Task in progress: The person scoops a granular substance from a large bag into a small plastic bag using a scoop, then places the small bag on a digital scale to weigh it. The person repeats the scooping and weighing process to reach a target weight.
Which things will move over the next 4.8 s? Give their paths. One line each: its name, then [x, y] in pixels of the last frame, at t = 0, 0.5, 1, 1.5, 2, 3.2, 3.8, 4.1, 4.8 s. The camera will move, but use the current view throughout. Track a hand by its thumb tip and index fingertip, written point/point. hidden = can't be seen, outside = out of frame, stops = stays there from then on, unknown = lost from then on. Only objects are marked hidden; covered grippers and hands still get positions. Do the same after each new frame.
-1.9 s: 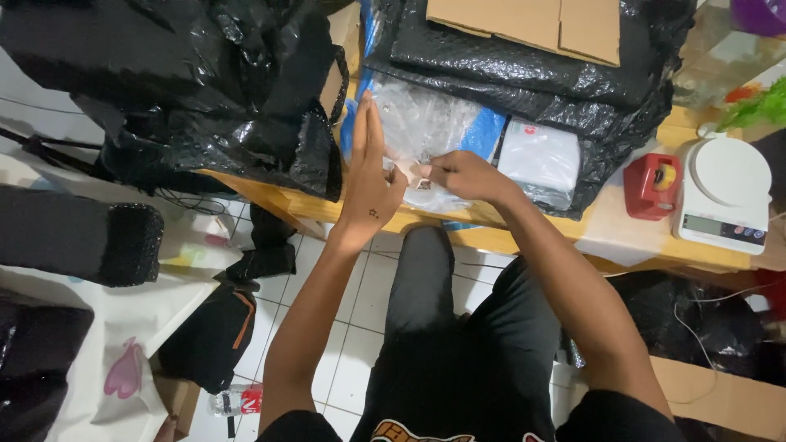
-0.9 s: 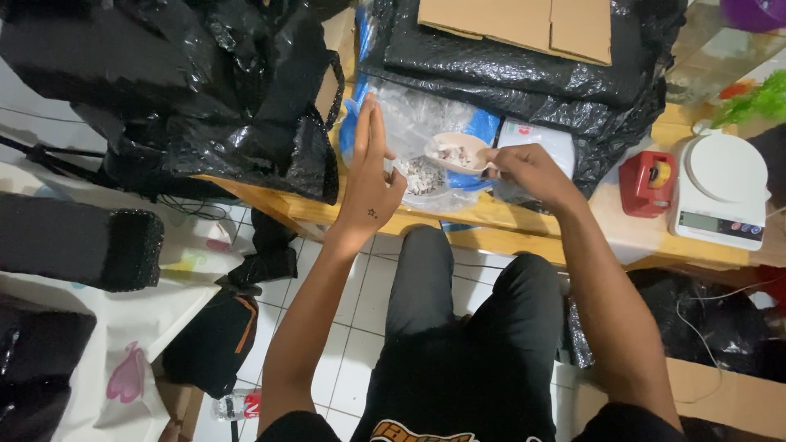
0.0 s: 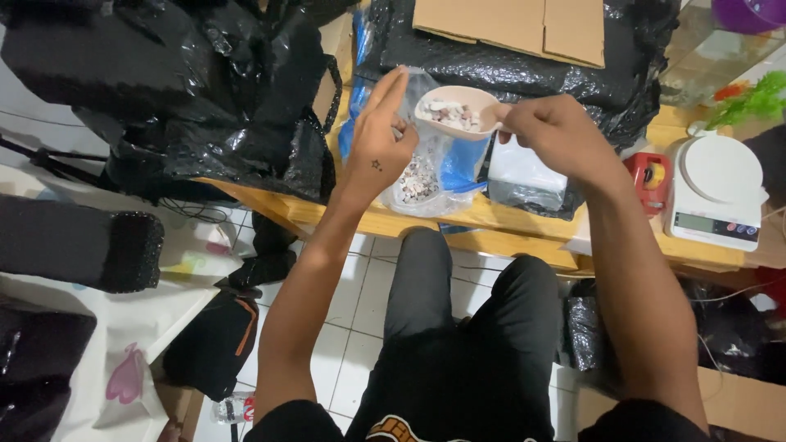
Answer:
pale pink plastic scoop: [459, 113] [428, 94] [423, 55] [442, 134] [414, 155] [407, 181] [417, 168] [439, 154] [480, 138]
small clear plastic bag: [418, 123] [423, 124] [411, 103] [401, 105] [412, 113] [407, 133] [406, 128] [409, 123] [422, 128]
left hand: [411, 124]/[404, 70] [420, 119]/[416, 63] [402, 83]/[404, 33] [383, 78]/[377, 32] [416, 123]/[400, 71] [394, 173]/[376, 109] [388, 170]/[373, 105] [391, 167]/[375, 101] [423, 147]/[396, 82]
right hand: [503, 107]/[503, 146] [442, 81]/[476, 111] [447, 72]/[445, 79] [481, 135]/[497, 145] [460, 173]/[455, 171] [430, 184]/[428, 185] [456, 173]/[454, 188] [474, 162]/[474, 179] [513, 147]/[511, 170]

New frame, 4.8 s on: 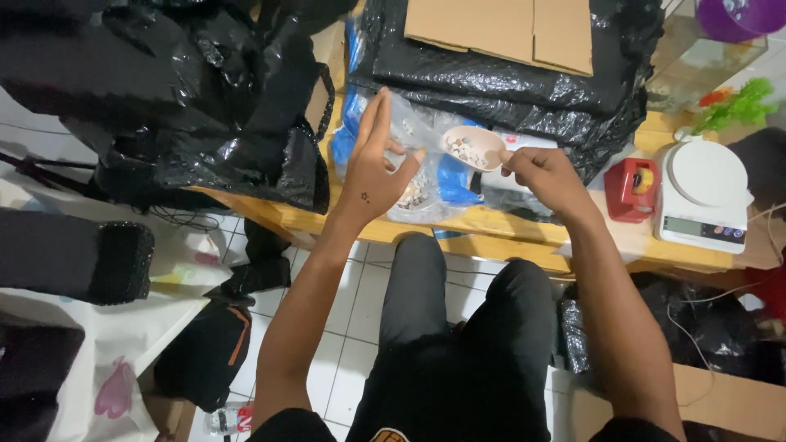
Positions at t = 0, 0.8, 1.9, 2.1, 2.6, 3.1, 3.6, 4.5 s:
pale pink plastic scoop: [474, 147] [463, 118] [474, 162] [431, 193] [407, 190] [442, 186] stops
small clear plastic bag: [415, 133] [436, 137] [415, 89] [435, 92] [529, 99] [667, 121] [745, 189] [759, 214]
left hand: [417, 152]/[388, 87] [427, 127]/[432, 72] [394, 51]/[395, 6] [415, 44]/outside [514, 24]/outside [666, 48]/outside [742, 150]/outside [717, 221]/[667, 200]
right hand: [506, 150]/[505, 173] [495, 118]/[504, 153] [485, 155]/[493, 160] [442, 182]/[446, 188] [418, 182]/[414, 170] [546, 194]/[542, 200] outside outside

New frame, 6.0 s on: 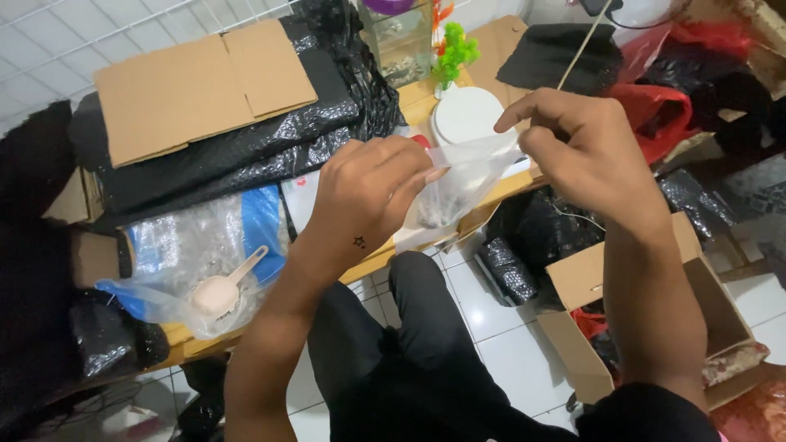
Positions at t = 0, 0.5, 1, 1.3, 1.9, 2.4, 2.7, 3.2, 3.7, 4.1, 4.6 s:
small clear plastic bag: [461, 178] [445, 154] [430, 173] [433, 176] [456, 163] [473, 137] [480, 124] [505, 71] [482, 66] [481, 75] [483, 89]
left hand: [433, 170]/[425, 171] [407, 134]/[410, 141] [400, 160]/[400, 161] [400, 168]/[400, 169] [442, 142]/[431, 155] [486, 96]/[470, 111] [500, 70]/[481, 90] [506, 21]/[465, 46] outside/[459, 26] [489, 33]/[475, 28] [489, 43]/[476, 14]
right hand: [535, 135]/[503, 132] [505, 123]/[497, 123] [520, 174]/[504, 160] [513, 178]/[502, 160] [517, 162]/[506, 146] [541, 100]/[532, 65] [556, 70]/[557, 65] outside outside/[563, 12] [547, 14]/outside [552, 22]/outside

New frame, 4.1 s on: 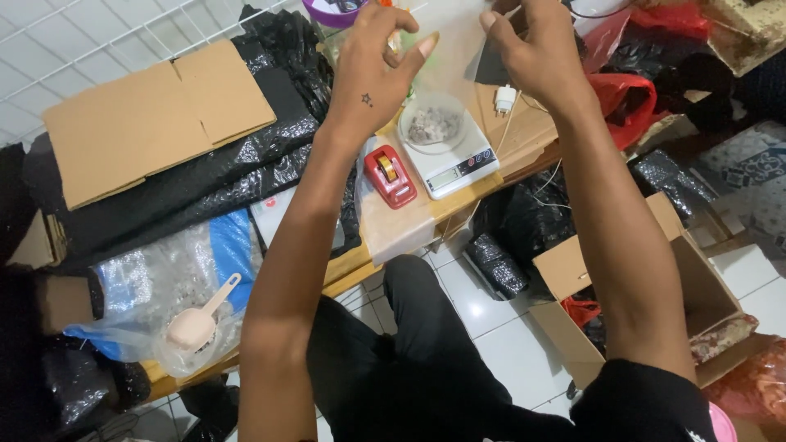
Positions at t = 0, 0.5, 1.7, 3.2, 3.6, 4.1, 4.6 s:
pale pink plastic scoop: [193, 328] [193, 328] hidden [176, 318] [184, 327] [190, 313] [201, 300]
large clear and blue bag of granules: [169, 291] [169, 291] [169, 291] [189, 290] [181, 290] stops
left hand: [429, 40]/[416, 35] [432, 49]/[416, 21] [226, 282]/[218, 261] [188, 366]/[187, 355] [175, 352]/[162, 332] [160, 363]/[114, 356] [172, 345]/[133, 342]
right hand: [490, 15]/outside [496, 22]/outside [290, 215]/[282, 209] [228, 313]/[211, 306] [207, 317]/[211, 316] [223, 293]/[230, 298] [236, 280]/[240, 281]

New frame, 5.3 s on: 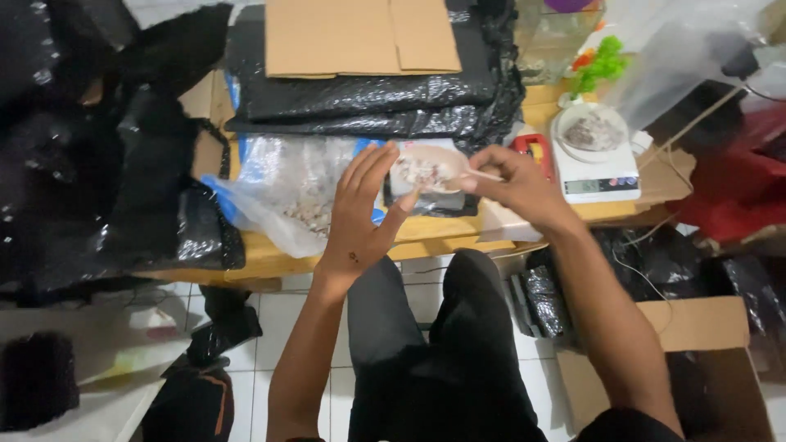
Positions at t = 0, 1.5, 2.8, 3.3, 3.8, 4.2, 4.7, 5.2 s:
pale pink plastic scoop: [432, 169] outside [767, 48] [771, 48] [770, 44] [774, 45] stops
small clear plastic bag: [626, 96] [621, 97] [619, 101] [622, 100] [637, 99] [636, 101] [641, 101] [642, 108]
left hand: [414, 199]/[398, 149] [678, 55]/[654, 59] [685, 47]/[683, 15] [690, 47]/[691, 15] outside/[740, 53] [770, 23]/[725, 59] outside/[720, 78] outside/[720, 93]
right hand: [463, 182]/[467, 168] outside outside outside outside outside outside outside

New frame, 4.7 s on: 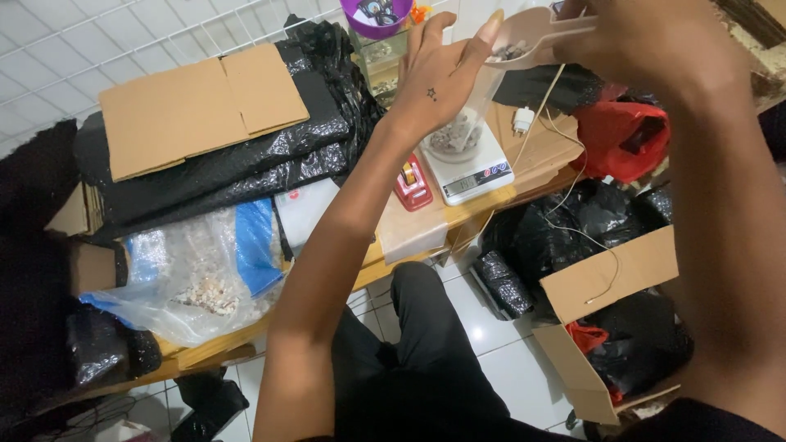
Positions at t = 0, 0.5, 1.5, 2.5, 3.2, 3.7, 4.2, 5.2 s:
left hand: [488, 31]/[492, 77] [498, 38]/[495, 90] [490, 39]/[492, 52] [500, 43]/[510, 27] [501, 44]/[511, 47] [491, 41]/[501, 47] [496, 35]/[515, 24] [495, 30]/[496, 76]
right hand: [537, 51]/[569, 27] [548, 47]/[568, 20] [554, 45]/[571, 33] [560, 48]/[579, 15] [560, 43]/[581, 20] [558, 50]/[580, 18] stops

